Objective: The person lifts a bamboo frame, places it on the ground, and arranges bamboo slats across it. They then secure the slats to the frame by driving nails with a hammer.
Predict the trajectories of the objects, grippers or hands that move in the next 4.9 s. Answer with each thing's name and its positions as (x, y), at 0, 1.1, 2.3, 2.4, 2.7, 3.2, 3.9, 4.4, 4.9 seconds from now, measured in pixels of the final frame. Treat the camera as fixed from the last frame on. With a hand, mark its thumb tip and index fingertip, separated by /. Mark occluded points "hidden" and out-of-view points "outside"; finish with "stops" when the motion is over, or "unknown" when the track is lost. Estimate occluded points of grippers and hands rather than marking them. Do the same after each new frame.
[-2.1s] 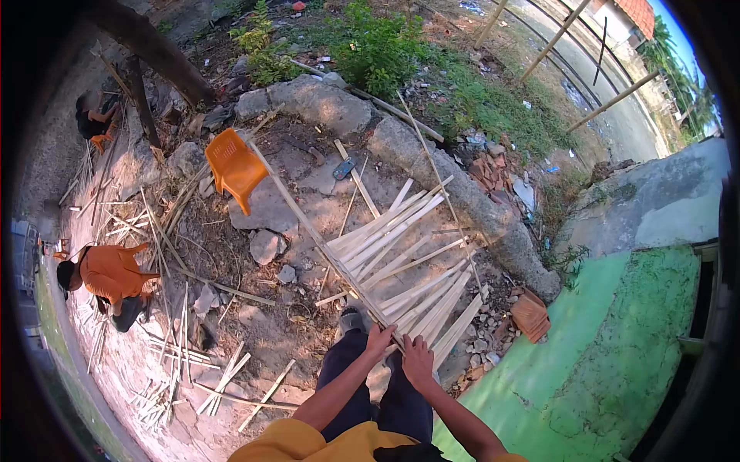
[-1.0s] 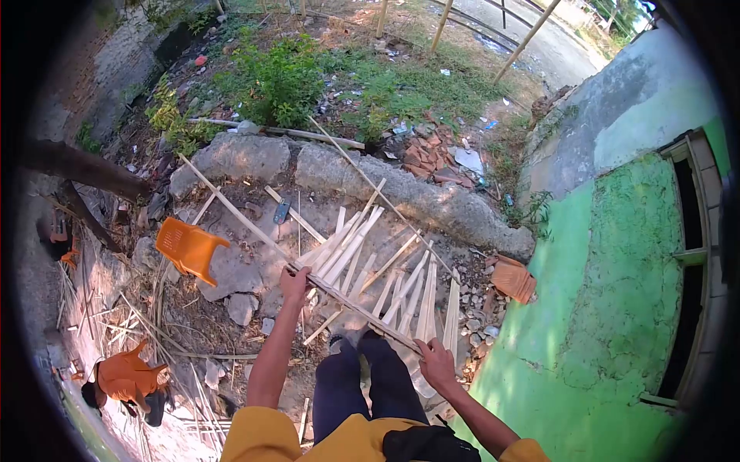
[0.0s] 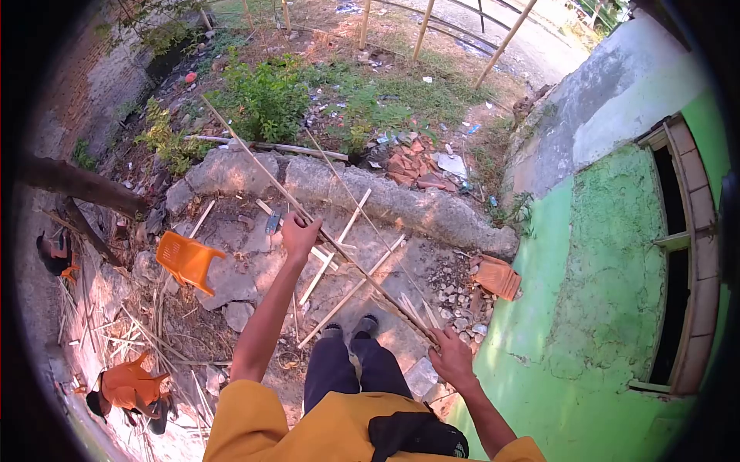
bamboo slat frame: (361, 271) (374, 303) (415, 289) (415, 292) (407, 294) (398, 296) (401, 321) (361, 330) (354, 339)
left hand: (316, 216)/(300, 222) (336, 226)/(318, 224) (326, 334)/(321, 340) (331, 354)/(328, 360) (346, 360)/(348, 366) (371, 372)/(397, 381) (338, 374)/(347, 374) (299, 375)/(308, 376) (309, 374)/(314, 375)
right hand: (431, 347)/(431, 328) (389, 406)/(398, 388) (448, 366)/(450, 355) (446, 368)/(448, 356) (427, 371)/(429, 358) (408, 378)/(409, 359) (408, 403)/(410, 393) (383, 416)/(385, 407) (395, 409)/(396, 403)

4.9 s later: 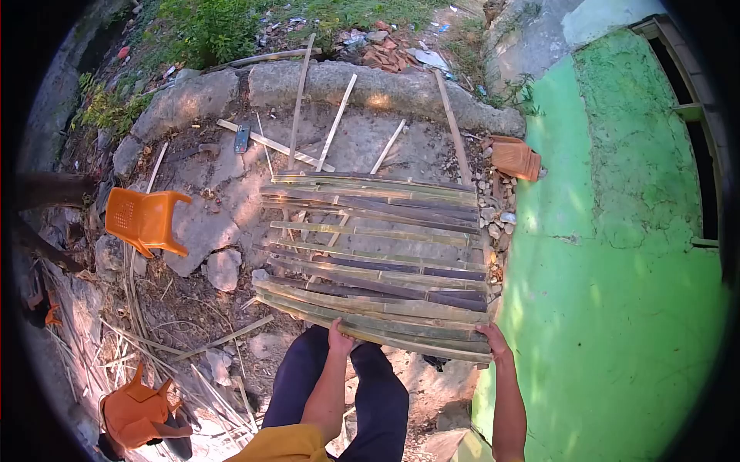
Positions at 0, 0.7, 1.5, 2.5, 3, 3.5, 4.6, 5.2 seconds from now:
bamboo slat frame: (376, 254) (347, 242) (347, 242) (347, 242) (347, 242) (334, 235) (326, 241) (326, 243)
flat grey stone: hidden hidden (374, 320) (374, 320) (374, 320) (374, 320) (347, 318) (320, 308)
left hand: (338, 313)/(344, 313) (328, 316)/(325, 318) (280, 390)/(274, 384) (278, 367)/(270, 370) (257, 293)/(252, 297) (280, 290)/(282, 288) (277, 298)/(279, 293) (276, 296)/(278, 292)
right hand: (477, 324)/(472, 316) (471, 314)/(474, 306) (405, 427)/(406, 420) (386, 362)/(396, 355) (382, 316)/(395, 317) (382, 317)/(385, 317) (359, 316)/(358, 311) (315, 281)/(317, 274)

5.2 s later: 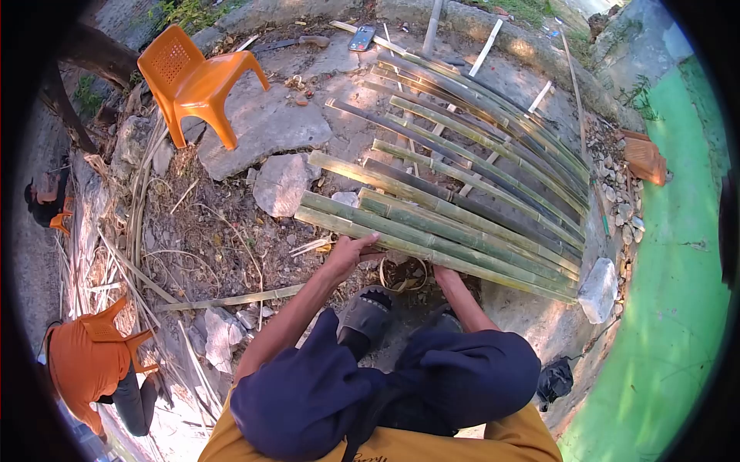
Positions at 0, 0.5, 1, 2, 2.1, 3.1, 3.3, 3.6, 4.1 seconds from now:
flat grey stone: (437, 281) (402, 259) (423, 265) (410, 261) (408, 263) (374, 259) (374, 260) hidden hidden
left hand: (376, 232)/(379, 229) (377, 232)/(381, 230) (377, 233)/(381, 230) (373, 234)/(375, 228) (373, 234)/(374, 228) (376, 234)/(378, 233) (375, 233)/(377, 231) (375, 235)/(375, 233) (370, 243)/(365, 239)
right hand: (440, 233)/(440, 228) (436, 231)/(439, 224) (456, 244)/(461, 236) (441, 239)/(452, 228) (441, 241)/(453, 229) (422, 253)/(428, 238) (423, 252)/(428, 240) (419, 272)/(429, 253) (445, 245)/(443, 228)

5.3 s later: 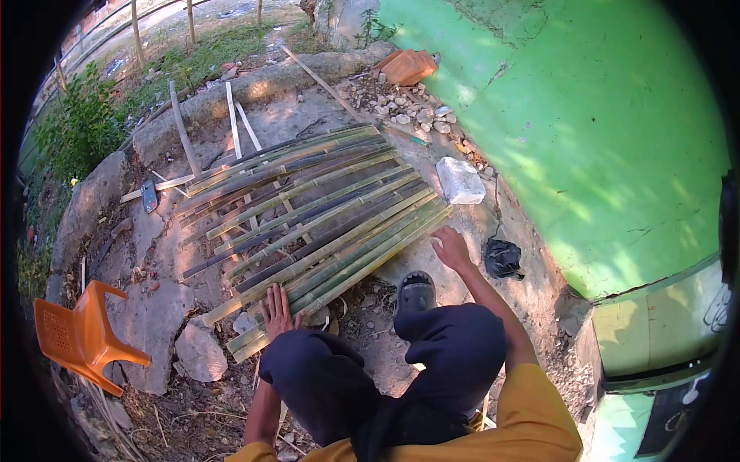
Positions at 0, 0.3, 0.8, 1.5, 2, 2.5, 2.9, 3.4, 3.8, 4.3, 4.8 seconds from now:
small nail: hidden hidden hidden hidden hidden hidden hidden hidden (472, 217) (454, 232) (437, 237)
left hand: (302, 309)/(283, 285) (301, 313)/(282, 286) (298, 313)/(283, 285) (293, 314)/(280, 291) (278, 318)/(272, 307) (269, 315)/(262, 310) (253, 294)/(242, 280) (249, 284)/(242, 283) (250, 287)/(237, 291) (252, 278)/(237, 278) (256, 283)/(244, 281)
right hand: (432, 238)/(432, 233) (456, 275)/(456, 270) (515, 268)/(517, 268) (499, 267)/(506, 265) (498, 259)/(505, 259) (498, 255)/(504, 256) (504, 254)/(508, 258) (524, 239)/(524, 238) (466, 215)/(469, 214) (446, 229)/(449, 230) (430, 235)/(432, 234)

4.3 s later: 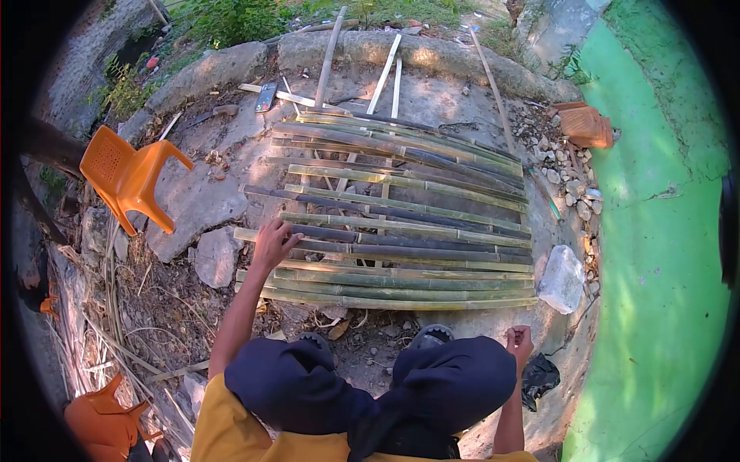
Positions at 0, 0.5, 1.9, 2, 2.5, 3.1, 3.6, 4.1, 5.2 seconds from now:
small nail: (516, 335) (498, 327) hidden hidden hidden hidden hidden hidden (480, 317)
left hand: (299, 235)/(286, 225) (300, 243)/(290, 232) (312, 249)/(310, 237) (312, 244)/(310, 234) (310, 228)/(307, 215) (307, 208)/(307, 191) (309, 194)/(309, 178) (295, 187)/(293, 176) (350, 219)/(348, 195)
right hand: (512, 325)/(513, 328) (493, 320)/(496, 320) (478, 328)/(484, 328) (476, 329)/(482, 328) (481, 335)/(485, 335) (478, 333)/(484, 333) (481, 333)/(486, 334) (480, 335)/(485, 335) (479, 312)/(479, 311)

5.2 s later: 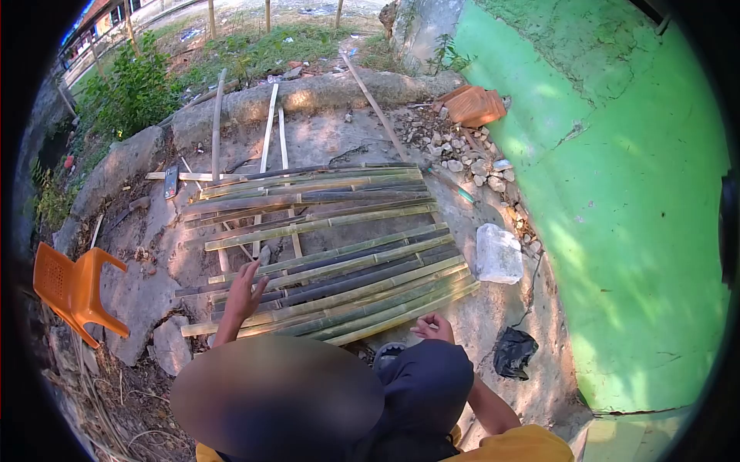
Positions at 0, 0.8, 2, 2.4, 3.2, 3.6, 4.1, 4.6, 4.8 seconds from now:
hammer with teal grip: (454, 187) (454, 187) (454, 212) (381, 286) (249, 317) (259, 315) (256, 317) stops
small nail: (423, 322) (239, 322) (194, 351) (222, 340) stops
left hand: (267, 278)/(258, 257) (240, 321)/(241, 319) (192, 352)/(192, 349) (227, 347)/(222, 345) (229, 349)/(223, 347) (226, 346)/(220, 344) stops
right hand: (419, 318)/(420, 317) (424, 200)/(430, 186) (457, 227)/(450, 235) (371, 289)/(372, 298) (248, 339)/(251, 327) (258, 337)/(263, 328) (256, 334)/(263, 331) stops

